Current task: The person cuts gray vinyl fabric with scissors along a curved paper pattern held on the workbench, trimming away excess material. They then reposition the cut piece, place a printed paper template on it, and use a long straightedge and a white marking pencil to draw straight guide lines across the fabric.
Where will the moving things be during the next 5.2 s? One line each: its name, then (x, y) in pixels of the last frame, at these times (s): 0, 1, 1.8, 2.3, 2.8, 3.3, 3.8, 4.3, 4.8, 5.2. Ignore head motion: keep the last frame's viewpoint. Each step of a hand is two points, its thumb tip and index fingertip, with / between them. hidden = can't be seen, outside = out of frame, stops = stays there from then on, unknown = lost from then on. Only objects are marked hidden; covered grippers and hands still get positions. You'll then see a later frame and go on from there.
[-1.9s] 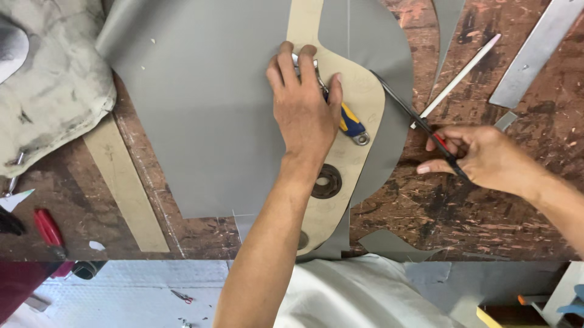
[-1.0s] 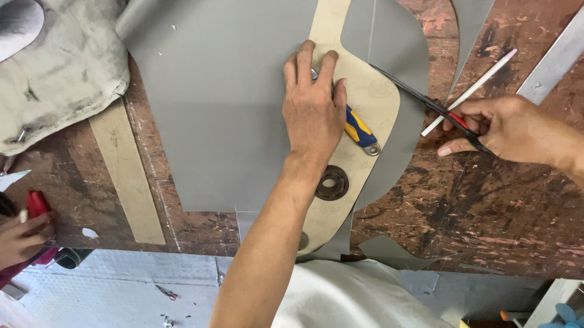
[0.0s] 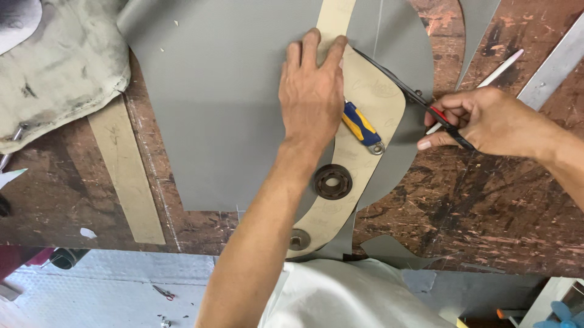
red and black handled scissors: (419, 99) (385, 117) (368, 119) (354, 117) (343, 110) (338, 100) (337, 90) (337, 79) (392, 69) (430, 41)
left hand: (336, 70)/(340, 37) (332, 48)/(348, 24) (338, 50)/(360, 20) (336, 54)/(355, 14) (335, 55)/(354, 11) (335, 55)/(357, 3) (334, 56)/(355, 0) (331, 55)/(351, 3) (309, 53)/(342, 10) (308, 56)/(339, 18)
right hand: (420, 148)/(433, 132) (375, 162)/(382, 154) (346, 162)/(360, 159) (326, 151)/(339, 153) (311, 139)/(323, 146) (303, 127)/(314, 135) (303, 113)/(315, 123) (303, 102)/(313, 112) (383, 118)/(382, 115) (450, 91)/(452, 69)

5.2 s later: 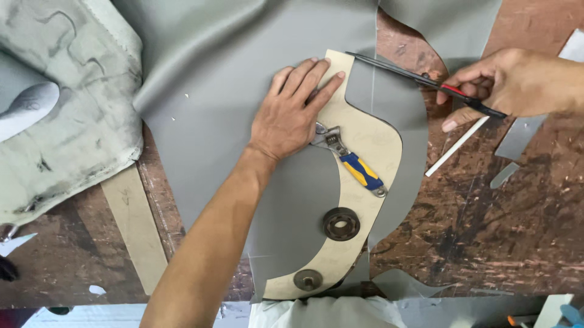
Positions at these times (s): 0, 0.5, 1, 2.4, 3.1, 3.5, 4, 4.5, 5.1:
red and black handled scissors: (426, 82) (420, 80) (414, 73) (404, 231) (408, 242) (380, 275) (321, 307) (277, 307) (255, 282)
jagged gray vinyl offcut strip: (406, 182) (406, 182) (406, 182) (406, 182) (409, 189) (423, 208) (440, 264) (440, 264) hidden
left hand: (310, 107)/(339, 73) (315, 105)/(340, 76) (319, 103)/(335, 77) (328, 146)/(329, 119) (355, 194)/(364, 159) (312, 272)/(317, 252) (332, 253)/(347, 249) (304, 267)/(312, 261) (304, 288)/(313, 270)
right hand: (451, 130)/(450, 108) (449, 128)/(446, 107) (441, 120)/(439, 96) (400, 277)/(401, 259) (398, 282)/(400, 268) (364, 301)/(364, 292) outside/(301, 321) outside (217, 313)/(229, 294)

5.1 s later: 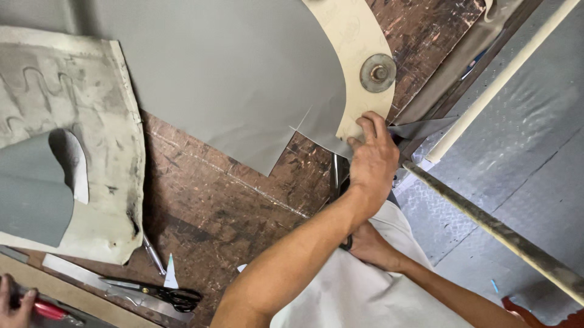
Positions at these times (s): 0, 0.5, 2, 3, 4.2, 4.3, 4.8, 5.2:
red and black handled scissors: (339, 190) (331, 189) (336, 186) (345, 167) (360, 154) (361, 154) (364, 150) (369, 145)
left hand: (378, 149)/(370, 128) (383, 157)/(376, 134) (392, 155)/(383, 133) (392, 158)/(382, 133) (402, 156)/(396, 140) stops
right hand: (329, 237)/(329, 218) (313, 219)/(317, 217) (316, 208)/(320, 210) (320, 191)/(327, 191) (343, 186)/(350, 186) (345, 184)/(351, 184) (351, 181)/(359, 181) (358, 175)/(365, 176)

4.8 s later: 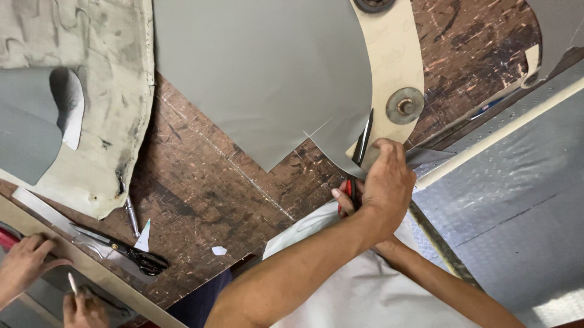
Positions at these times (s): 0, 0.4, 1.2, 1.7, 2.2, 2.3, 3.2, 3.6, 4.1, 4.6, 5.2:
red and black handled scissors: (355, 166) (362, 162) (374, 121) (379, 138) (387, 127) (389, 127) (398, 136) (392, 123) (395, 113) (397, 98) (399, 80)
dark ball bearing ring: (374, 3) (374, 3) (374, 3) (374, 3) (374, 3) (374, 3) outside outside stops
left hand: (389, 186)/(389, 168) (387, 186)/(387, 166) (402, 156)/(396, 142) (354, 137)/(339, 132) (357, 138)/(343, 133) (358, 139)/(344, 133) (385, 26)/outside (352, 52)/(317, 7) (369, 107)/(318, 33) (371, 106)/(318, 34) (374, 106)/(323, 35)
right hand: (334, 192)/(341, 194) (342, 188)/(348, 190) (368, 184)/(370, 174) (369, 176)/(373, 173) (381, 165)/(384, 163) (383, 166)/(388, 164) (387, 157)/(392, 158) (388, 160)/(393, 159) (392, 153)/(396, 152) (393, 137)/(399, 135) (401, 118)/(404, 118)

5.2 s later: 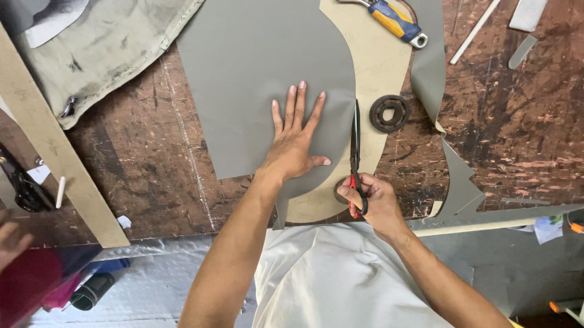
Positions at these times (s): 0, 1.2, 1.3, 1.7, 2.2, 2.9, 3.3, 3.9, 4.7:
red and black handled scissors: (354, 160) (366, 132) (367, 134) (369, 123) (376, 112) (389, 101) (387, 91) (380, 74) (379, 71)
left hand: (328, 167)/(321, 94) (330, 173)/(324, 101) (330, 173)/(324, 100) (331, 175)/(325, 104) (332, 175)/(326, 105) (334, 176)/(328, 108) (339, 178)/(329, 108) (337, 179)/(328, 109) (336, 172)/(329, 108)
right hand: (341, 189)/(343, 189) (356, 168)/(359, 163) (358, 167)/(361, 163) (363, 161)/(365, 156) (375, 150)/(379, 147) (392, 137)/(392, 132) (393, 129)/(394, 122) (389, 113)/(393, 108) (389, 110)/(390, 104)

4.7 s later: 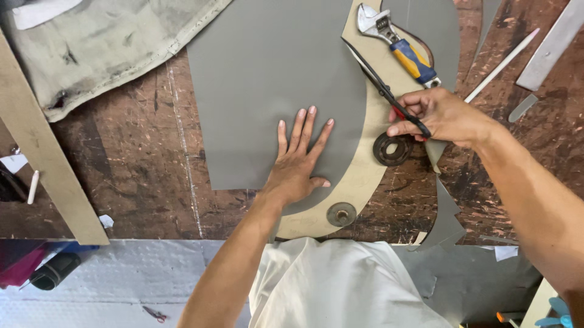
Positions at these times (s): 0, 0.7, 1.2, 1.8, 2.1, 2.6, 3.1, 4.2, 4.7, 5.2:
red and black handled scissors: (386, 94) (346, 111) (330, 102) (333, 102) (334, 94) (337, 84) (343, 71) (351, 44) (340, 206) (387, 165)
large gray vinyl sheet: (274, 80) (256, 78) (255, 78) (256, 84) (255, 84) (256, 84) (258, 86) (255, 81) (270, 58) (292, 60)
left hand: (329, 187)/(331, 123) (265, 126)/(249, 110) (267, 127)/(254, 111) (269, 129)/(256, 113) (270, 128)/(257, 112) (271, 129)/(257, 113) (272, 129)/(258, 113) (271, 123)/(259, 107) (279, 109)/(271, 92) (349, 206)/(354, 188)
right hand: (390, 135)/(391, 127) (331, 142)/(331, 142) (311, 125)/(312, 128) (309, 123)/(315, 128) (312, 116)/(317, 121) (314, 105)/(320, 110) (320, 91)/(325, 97) (324, 71)/(330, 76) (329, 241)/(342, 228) (366, 190)/(377, 188)

